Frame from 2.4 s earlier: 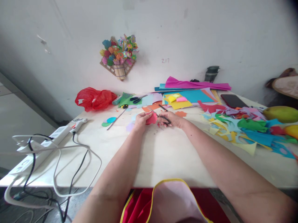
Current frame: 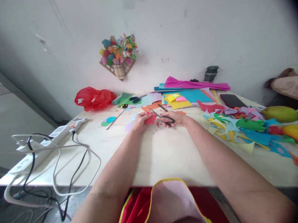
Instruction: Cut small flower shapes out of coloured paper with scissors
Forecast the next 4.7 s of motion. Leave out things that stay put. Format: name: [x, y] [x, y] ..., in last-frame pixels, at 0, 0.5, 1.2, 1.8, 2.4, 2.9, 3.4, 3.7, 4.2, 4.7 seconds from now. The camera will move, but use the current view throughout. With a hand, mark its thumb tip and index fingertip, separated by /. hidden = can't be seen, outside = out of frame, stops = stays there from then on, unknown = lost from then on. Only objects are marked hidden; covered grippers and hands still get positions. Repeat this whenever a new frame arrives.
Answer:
black-handled scissors: [162, 117] [162, 117] [162, 117] [162, 117] [162, 118] [164, 113] [163, 110] [163, 109] [162, 110] [164, 116]
left hand: [153, 115]/[149, 116] [152, 114]/[149, 116] [152, 114]/[149, 117] [152, 114]/[148, 117] [152, 114]/[148, 117] [153, 114]/[150, 117] [159, 119]/[155, 119] [157, 117]/[153, 118] [153, 113]/[150, 114] [153, 113]/[150, 113]
right hand: [158, 120]/[161, 122] [157, 122]/[161, 122] [157, 120]/[162, 122] [157, 121]/[161, 122] [157, 120]/[161, 122] [160, 119]/[160, 116] [158, 118]/[159, 111] [157, 116]/[160, 110] [157, 117]/[159, 114] [160, 120]/[162, 120]

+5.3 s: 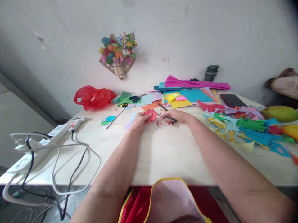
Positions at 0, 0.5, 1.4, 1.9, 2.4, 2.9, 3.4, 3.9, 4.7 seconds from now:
black-handled scissors: [164, 116] [164, 117] [164, 116] [163, 116] [163, 116] [163, 116] [163, 116] [165, 109] [162, 109]
right hand: [160, 122]/[162, 121] [160, 123]/[162, 122] [160, 122]/[161, 121] [159, 121]/[160, 120] [158, 120]/[161, 120] [158, 120]/[160, 120] [157, 120]/[162, 120] [160, 115]/[162, 110] [158, 117]/[158, 112]

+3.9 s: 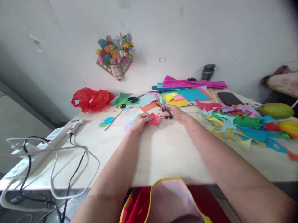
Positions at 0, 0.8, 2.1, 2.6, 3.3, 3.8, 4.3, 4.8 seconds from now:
black-handled scissors: [163, 109] [160, 109] [161, 108] [162, 109] [160, 114] [159, 114] stops
red paper flower: [153, 120] [151, 117] [153, 117] [149, 112] [145, 112] stops
left hand: [155, 117]/[150, 118] [154, 117]/[152, 116] [155, 119]/[153, 119] [151, 113]/[150, 114] [148, 111]/[145, 111] stops
right hand: [159, 115]/[161, 110] [157, 117]/[157, 112] [156, 115]/[158, 109] [157, 115]/[159, 111] [154, 117]/[159, 119] [152, 118]/[158, 120] stops

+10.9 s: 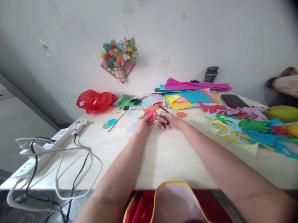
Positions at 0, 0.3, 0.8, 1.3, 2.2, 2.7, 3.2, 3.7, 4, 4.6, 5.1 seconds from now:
black-handled scissors: [161, 117] [161, 117] [161, 117] [161, 117] [166, 110] [163, 111] [163, 111] [164, 116] [164, 117] stops
red paper flower: [150, 116] [151, 116] [151, 116] [150, 116] [155, 120] [155, 119] [150, 114] stops
left hand: [153, 113]/[150, 114] [153, 113]/[150, 114] [153, 113]/[150, 114] [152, 113]/[150, 113] [156, 119]/[154, 120] [157, 119]/[155, 119] [154, 114]/[152, 115] [153, 114]/[151, 115] stops
right hand: [154, 118]/[159, 121] [154, 119]/[158, 121] [154, 120]/[158, 120] [154, 120]/[158, 121] [160, 116]/[162, 111] [158, 119]/[161, 113] [160, 119]/[161, 116] [160, 121]/[164, 122] [158, 121]/[163, 123] [157, 123]/[162, 124] [155, 121]/[162, 124]

